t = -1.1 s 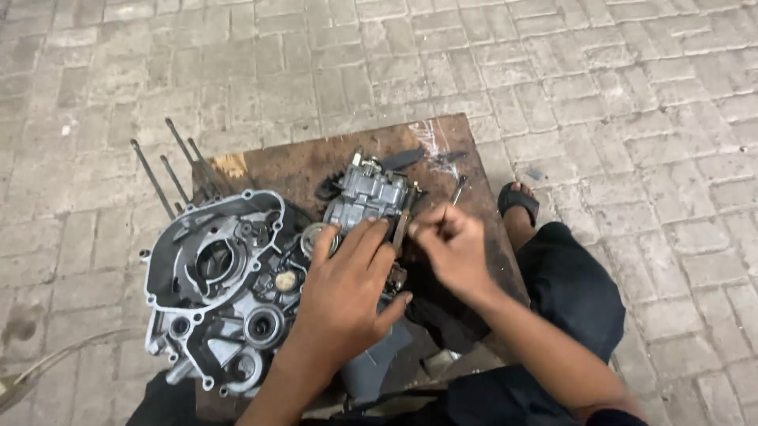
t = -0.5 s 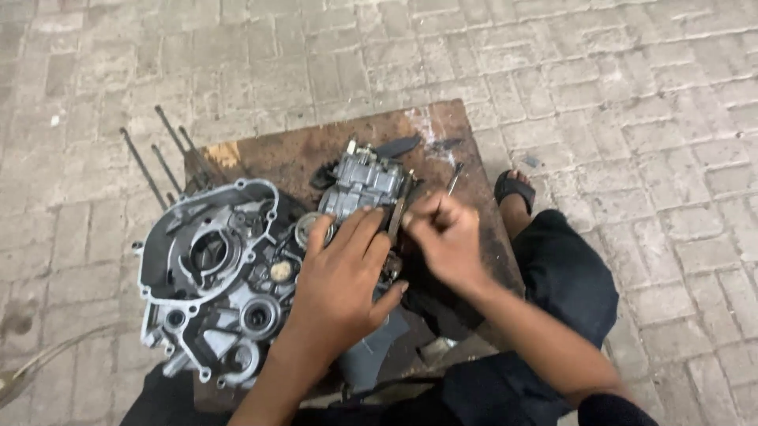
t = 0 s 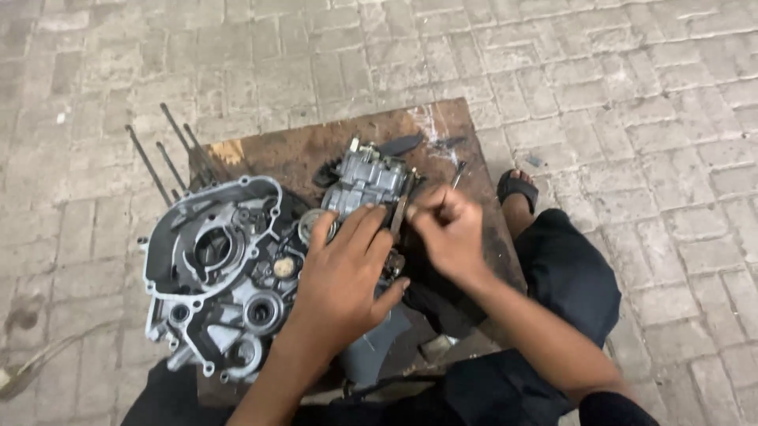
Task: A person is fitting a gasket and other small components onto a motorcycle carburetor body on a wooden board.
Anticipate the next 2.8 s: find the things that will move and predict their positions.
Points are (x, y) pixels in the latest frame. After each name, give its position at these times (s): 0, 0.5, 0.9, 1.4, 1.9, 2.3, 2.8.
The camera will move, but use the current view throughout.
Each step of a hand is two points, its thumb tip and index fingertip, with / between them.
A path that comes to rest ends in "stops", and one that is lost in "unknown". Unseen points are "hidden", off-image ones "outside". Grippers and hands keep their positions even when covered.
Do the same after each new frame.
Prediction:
right hand: (412, 214)/(418, 224) (414, 204)/(418, 201) (412, 209)/(415, 210) (418, 212)/(422, 215) (413, 211)/(414, 203) (408, 216)/(409, 213) (414, 205)/(416, 207)

